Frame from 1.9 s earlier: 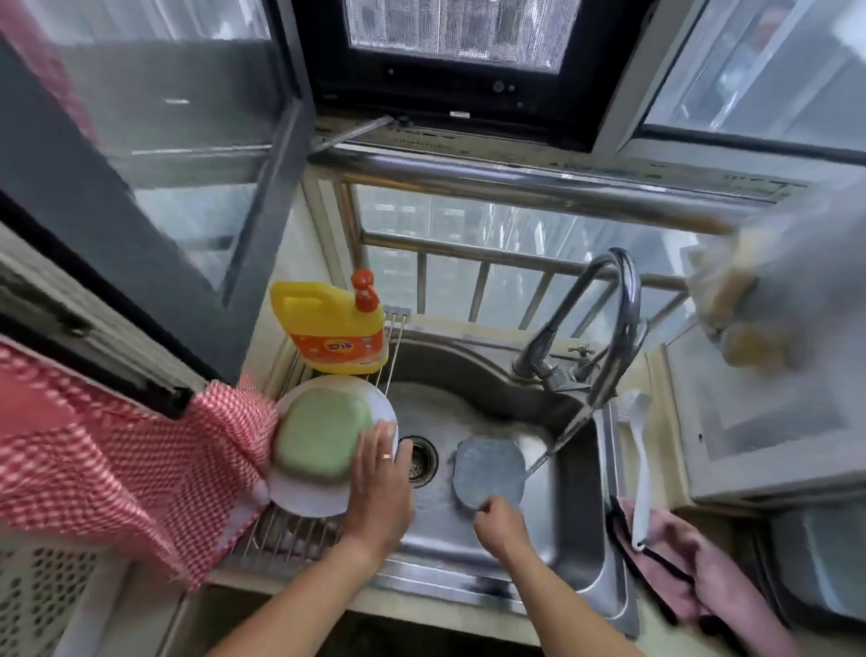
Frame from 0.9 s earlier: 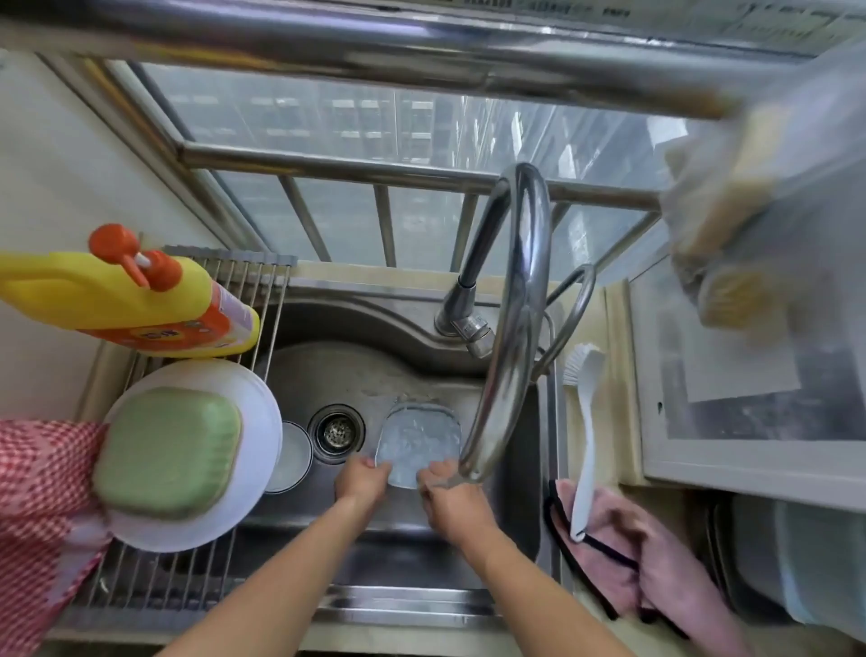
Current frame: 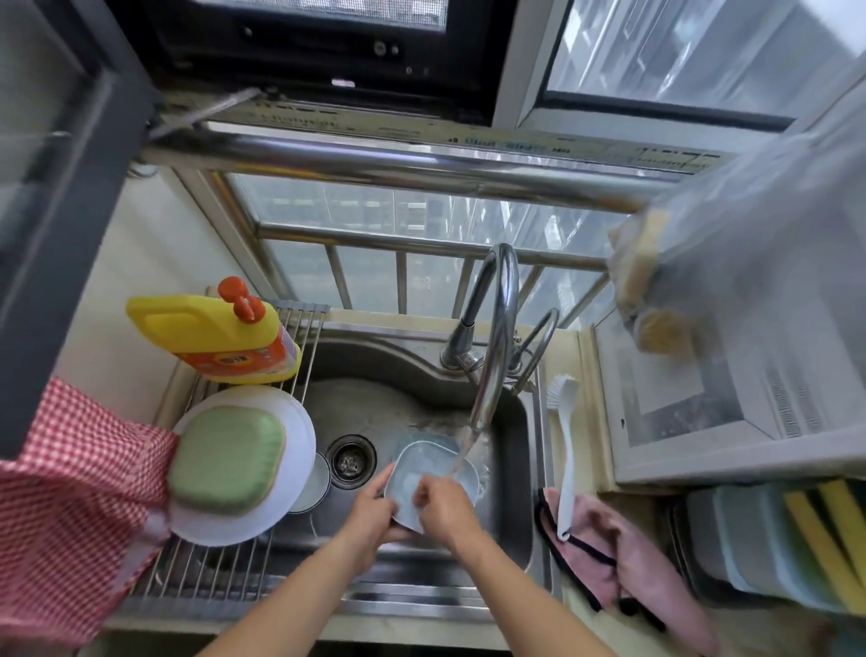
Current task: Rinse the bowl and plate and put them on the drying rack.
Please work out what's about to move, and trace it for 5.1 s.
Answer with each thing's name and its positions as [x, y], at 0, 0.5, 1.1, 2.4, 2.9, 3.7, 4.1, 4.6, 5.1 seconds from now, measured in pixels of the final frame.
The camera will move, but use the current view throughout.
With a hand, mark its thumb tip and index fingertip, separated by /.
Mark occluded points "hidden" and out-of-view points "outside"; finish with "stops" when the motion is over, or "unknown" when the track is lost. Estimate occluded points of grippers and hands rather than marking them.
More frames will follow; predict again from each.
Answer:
gray-blue square dish: [429, 481] [424, 484] [427, 481] [435, 512] [417, 510] [417, 515] [405, 541] [310, 479] [227, 456]
left hand: [393, 523]/[404, 471] [394, 512]/[406, 462] [394, 511]/[404, 458] [423, 465]/[417, 453] [410, 494]/[410, 508] [389, 516]/[409, 516] [380, 520]/[372, 528] [296, 505]/[271, 448] [222, 490]/[204, 464]
right hand: [427, 504]/[416, 499] [441, 510]/[430, 505] [445, 506]/[439, 488] [427, 503]/[425, 513] [428, 486]/[426, 465] [445, 497]/[446, 497] [435, 528]/[436, 554] [333, 505]/[344, 508] [324, 508]/[314, 514]

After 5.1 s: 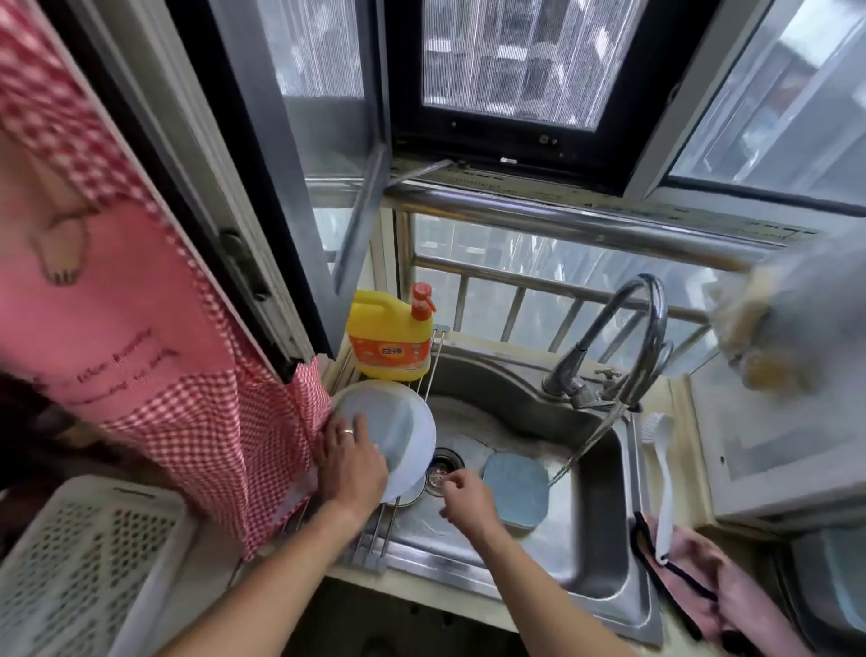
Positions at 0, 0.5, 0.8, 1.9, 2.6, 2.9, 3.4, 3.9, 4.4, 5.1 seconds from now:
light blue square dish: [514, 489] [514, 489] [514, 487] [527, 504] [529, 486] [540, 489] [546, 505] [529, 491] [538, 511] [520, 524]
left hand: [370, 453]/[352, 433] [478, 524]/[486, 520] [489, 521]/[489, 518] [503, 523]/[510, 472] [508, 511]/[516, 460] [518, 505]/[523, 460] [546, 480]/[530, 467] [528, 477]/[530, 483] [530, 487]/[535, 490] [495, 503]/[504, 499]
right hand: [447, 486]/[438, 490] [526, 521]/[514, 518] [523, 560]/[520, 538] [533, 495]/[518, 474] [533, 507]/[526, 510] [526, 492]/[511, 486] [550, 488]/[547, 498] [541, 471]/[540, 449] [552, 462]/[536, 467] [562, 536]/[550, 548]

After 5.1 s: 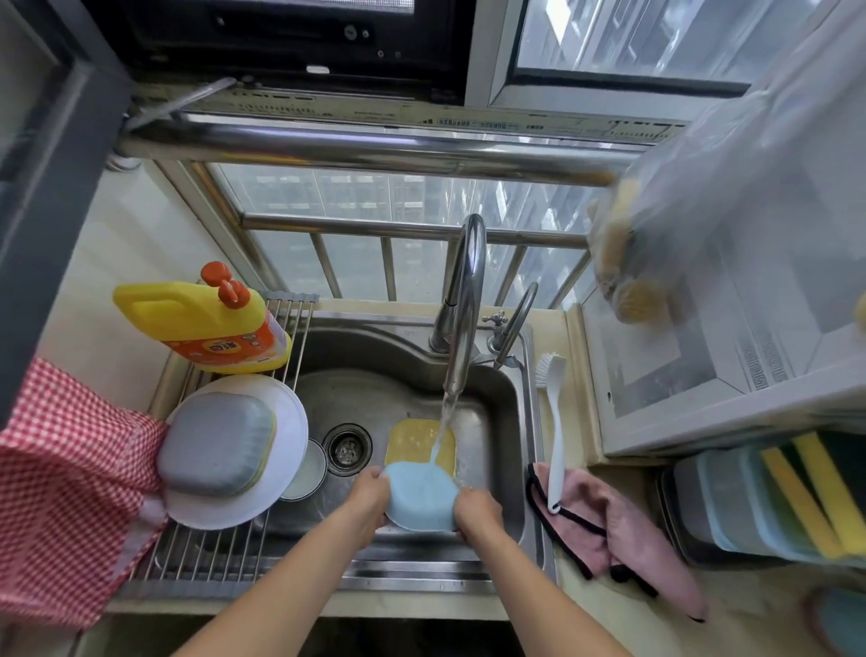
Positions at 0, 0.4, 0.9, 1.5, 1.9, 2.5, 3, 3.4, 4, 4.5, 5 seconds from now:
light blue square dish: [421, 496] [404, 517] [290, 454] [220, 445] stops
yellow square dish: [421, 447] [421, 447] [421, 447] [421, 447] [421, 447] [420, 452] [404, 469] [420, 485] [420, 467] [421, 463] [412, 455]
left hand: [387, 485]/[398, 478] [383, 488]/[386, 502] [266, 458]/[244, 416] [223, 473]/[228, 439] [312, 481]/[326, 465] [398, 497]/[406, 501] [393, 479]/[395, 475] [396, 501]/[409, 458] [394, 487]/[395, 444] [392, 491]/[395, 445] [405, 446]/[423, 449]
right hand: [465, 498]/[457, 510] [429, 506]/[429, 530] [301, 464]/[329, 465] [245, 444]/[270, 463] [361, 473]/[356, 484] [432, 514]/[429, 508] [411, 501]/[412, 485] [429, 477]/[415, 459] [407, 491]/[388, 492] [407, 491]/[395, 499] [412, 448]/[410, 461]

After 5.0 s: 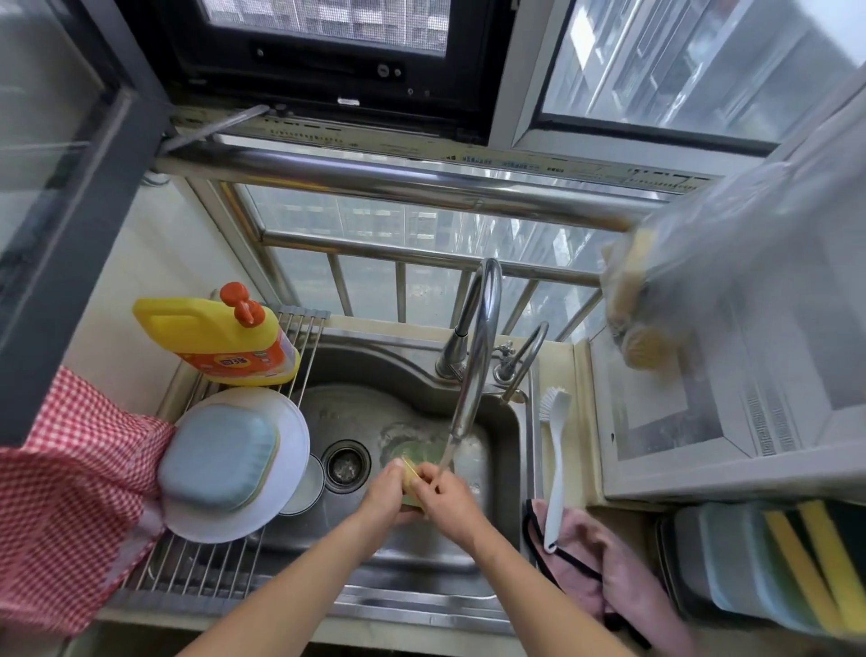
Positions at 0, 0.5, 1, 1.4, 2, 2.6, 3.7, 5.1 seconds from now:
yellow square dish: [411, 481] [435, 500] [424, 503] [408, 506] [415, 517] [408, 510] [228, 453] [218, 455]
green square dish: [418, 456] [418, 456] [418, 456] [418, 456] [418, 456] [418, 456] [418, 456] [419, 479]
left hand: [405, 471]/[422, 476] [434, 481]/[433, 470] [423, 485]/[415, 505] [395, 507]/[404, 512] [391, 515]/[406, 513] [388, 492]/[380, 501] [222, 473]/[211, 430] [381, 525]/[386, 519]
right hand: [411, 476]/[408, 489] [437, 487]/[434, 503] [436, 481]/[434, 492] [411, 484]/[415, 458] [434, 485]/[434, 470] [450, 496]/[447, 522] [243, 477]/[263, 499] [415, 507]/[421, 511]

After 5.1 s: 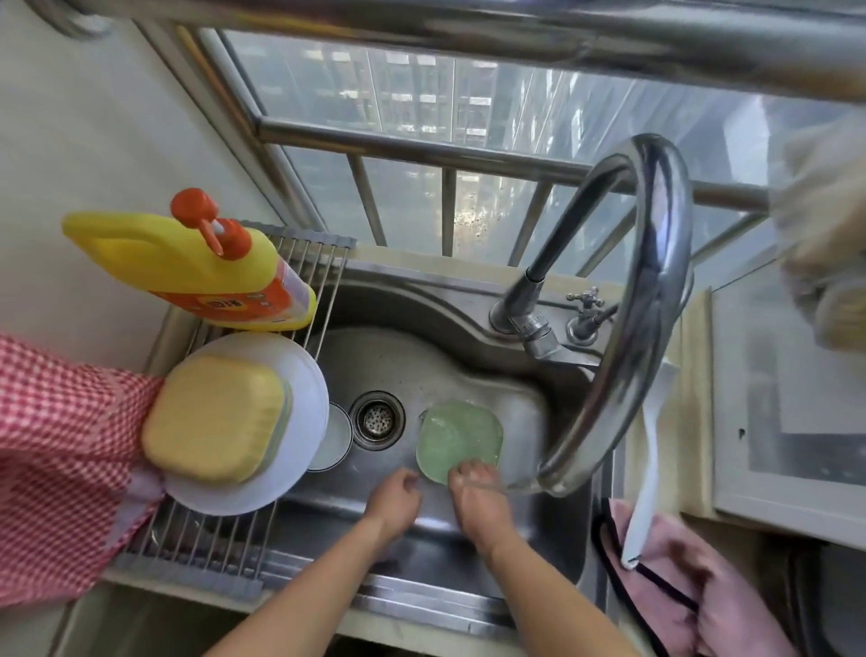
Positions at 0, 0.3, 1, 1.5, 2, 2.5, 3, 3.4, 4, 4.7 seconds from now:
green square dish: [459, 442] [454, 441] [456, 471] [463, 470] [469, 465] [450, 472] [468, 504] [461, 491] [468, 503] [467, 509]
left hand: [414, 494]/[419, 486] [425, 472]/[425, 479] [418, 487]/[430, 447] [411, 507]/[432, 446] [408, 507]/[440, 444] [435, 468]/[454, 468] [467, 495]/[477, 488] [457, 486]/[458, 502] [455, 501]/[462, 515] [434, 527]/[451, 541]
right hand: [454, 477]/[460, 477] [450, 498]/[452, 498] [440, 511]/[401, 504] [443, 508]/[428, 507] [458, 523]/[442, 512] [434, 497]/[448, 520] [483, 469]/[489, 488] [476, 452]/[502, 411] [508, 458]/[501, 447] [503, 448]/[486, 451]

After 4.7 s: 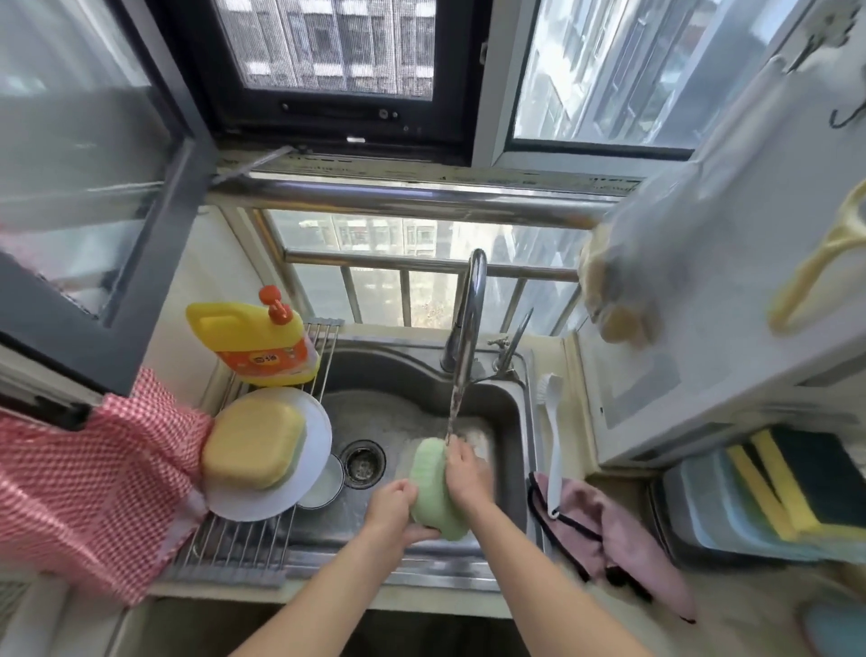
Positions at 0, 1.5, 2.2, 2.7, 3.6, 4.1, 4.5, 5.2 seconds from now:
green square dish: [437, 488] [318, 457] [252, 434] [251, 442] stops
left hand: [415, 494]/[427, 498] [307, 474]/[273, 450] [277, 478]/[264, 443] [383, 518]/[399, 514] [412, 492]/[419, 502] [400, 488]/[412, 455] [391, 486]/[406, 445] [413, 450]/[417, 448]
right hand: [456, 438]/[447, 450] [340, 460]/[354, 454] [317, 464]/[319, 452] [431, 507]/[423, 507] [419, 504]/[421, 502] [440, 474]/[433, 481] [426, 491]/[414, 491] [411, 462]/[420, 481]

